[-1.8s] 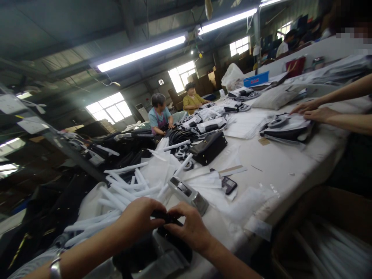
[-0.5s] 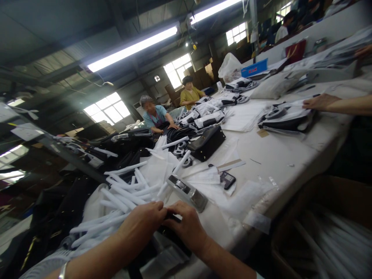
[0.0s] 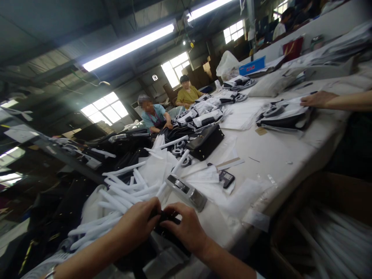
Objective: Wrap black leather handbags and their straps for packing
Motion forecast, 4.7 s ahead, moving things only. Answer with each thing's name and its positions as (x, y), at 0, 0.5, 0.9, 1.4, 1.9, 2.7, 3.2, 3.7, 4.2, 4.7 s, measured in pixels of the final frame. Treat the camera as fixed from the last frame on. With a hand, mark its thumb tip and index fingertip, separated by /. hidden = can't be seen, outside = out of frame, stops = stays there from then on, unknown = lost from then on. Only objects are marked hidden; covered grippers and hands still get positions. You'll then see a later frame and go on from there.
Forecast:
black leather handbag with white wrapping: (156, 251) (149, 252) (151, 255) (157, 259) (156, 264) (152, 263) (145, 259) (152, 255) (152, 252) (156, 256)
black leather strap: (166, 218) (167, 220) (168, 221) (164, 224) (175, 230) (176, 229) (165, 227) stops
left hand: (156, 217)/(160, 214) (161, 214)/(159, 217) (162, 221)/(160, 222) (162, 233)/(168, 223) (162, 237)/(167, 228) (162, 230)/(163, 219) (155, 225)/(158, 218) (161, 225)/(160, 223) (160, 223)/(160, 224) (164, 230)/(155, 231)
right hand: (161, 226)/(163, 215) (163, 229)/(164, 215) (164, 229)/(164, 215) (168, 228)/(169, 218) (189, 231)/(187, 226) (202, 230)/(193, 220) (168, 236)/(166, 222) (170, 238)/(169, 221) (169, 235)/(168, 222) (169, 239)/(172, 230)

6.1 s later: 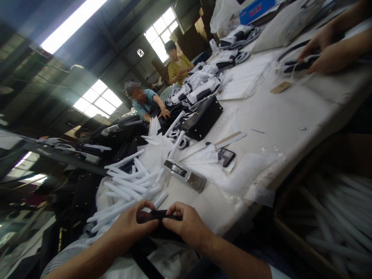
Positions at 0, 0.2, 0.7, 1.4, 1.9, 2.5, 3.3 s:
black leather handbag with white wrapping: (152, 248) (152, 248) (154, 249) (153, 254) (153, 258) (153, 258) (142, 248)
black leather strap: (159, 215) (159, 215) (160, 215) (158, 221) (157, 222) (156, 224) (119, 261)
left hand: (158, 221)/(153, 211) (158, 222)/(153, 211) (158, 223)/(156, 211) (156, 228)/(155, 219) (154, 231)/(156, 218) (154, 234)/(160, 219) outside
right hand: (164, 223)/(168, 218) (164, 223)/(167, 218) (166, 222)/(169, 217) (163, 227)/(167, 224) (163, 230)/(165, 228) (163, 232)/(164, 225) (160, 227)/(148, 209)

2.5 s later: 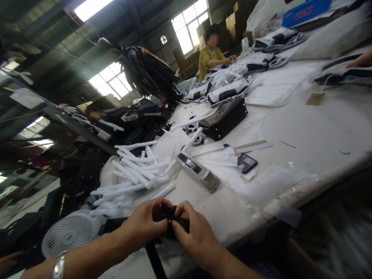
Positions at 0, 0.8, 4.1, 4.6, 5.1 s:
black leather handbag with white wrapping: (157, 246) (150, 231) (156, 220) stops
black leather strap: (170, 215) (130, 242) hidden outside outside
translucent white strap sleeve: hidden hidden (99, 275) outside outside
left hand: (168, 224)/(174, 210) outside/(121, 276) outside outside outside
right hand: (176, 224)/(177, 218) (173, 218)/(162, 198) unknown

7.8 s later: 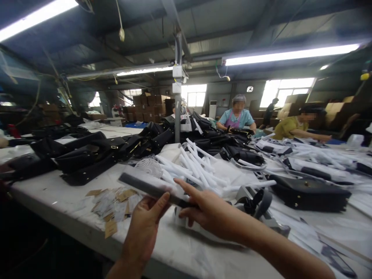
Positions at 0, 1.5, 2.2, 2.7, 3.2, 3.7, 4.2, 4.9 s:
black leather strap: (160, 193) (203, 134) (224, 149) (220, 156) (201, 160) (177, 170) (166, 165) (173, 182)
translucent white strap sleeve: (151, 184) (184, 130) (203, 136) (216, 155) (211, 163) (216, 196) stops
left hand: (166, 193)/(162, 186) (191, 133)/(192, 129) (211, 142)/(208, 138) (210, 155)/(211, 156) (166, 144)/(169, 142) (152, 157)/(156, 154) (162, 172)/(163, 165) (161, 186)/(162, 181)
right hand: (189, 216)/(176, 184) (206, 124)/(198, 129) (238, 153)/(225, 158) (226, 159)/(230, 169) (229, 175)/(237, 179) (234, 177)/(233, 177) (174, 165)/(177, 172) (181, 178)/(187, 184)

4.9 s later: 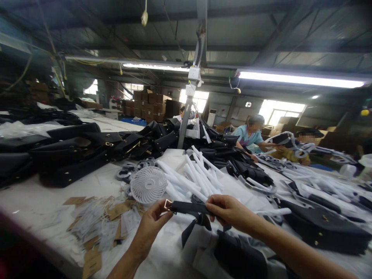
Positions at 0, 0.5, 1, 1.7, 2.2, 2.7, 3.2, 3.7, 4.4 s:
black leather strap: (191, 208) (185, 196) (230, 181) (259, 207) (257, 205) (260, 202) (259, 203) (248, 207) (246, 189)
left hand: (173, 211)/(172, 201) (204, 208)/(201, 196) (220, 206)/(216, 198) (231, 212)/(228, 207) (231, 211)/(225, 206) (229, 211)/(225, 207) (231, 214)/(227, 210) (235, 220)/(232, 218) (238, 224)/(232, 217)
right hand: (203, 205)/(208, 213) (199, 197)/(194, 185) (226, 177)/(216, 183) (250, 203)/(238, 202) (266, 198)/(254, 198) (267, 198)/(255, 197) (264, 197)/(255, 196) (262, 193)/(261, 195) (253, 178)/(246, 181)

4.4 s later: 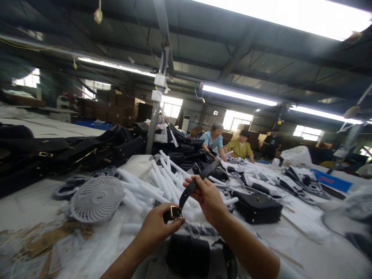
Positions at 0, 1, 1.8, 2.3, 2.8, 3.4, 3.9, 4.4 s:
black leather strap: (193, 186) (201, 197) (202, 192) (187, 219) (184, 162) (174, 201) (170, 205) (165, 205)
left hand: (185, 219)/(182, 214) (179, 217)/(178, 204) (178, 213)/(173, 217) (177, 212)/(174, 211) (170, 212)/(170, 200) (159, 211)/(160, 202) (165, 214)/(165, 204) (150, 219)/(153, 210)
right hand: (196, 175)/(194, 178) (203, 190)/(200, 190) (186, 201)/(182, 200) (179, 205)/(173, 204) (192, 153)/(184, 148) (179, 191)/(186, 198) (175, 197)/(181, 201) (161, 219)/(160, 209)

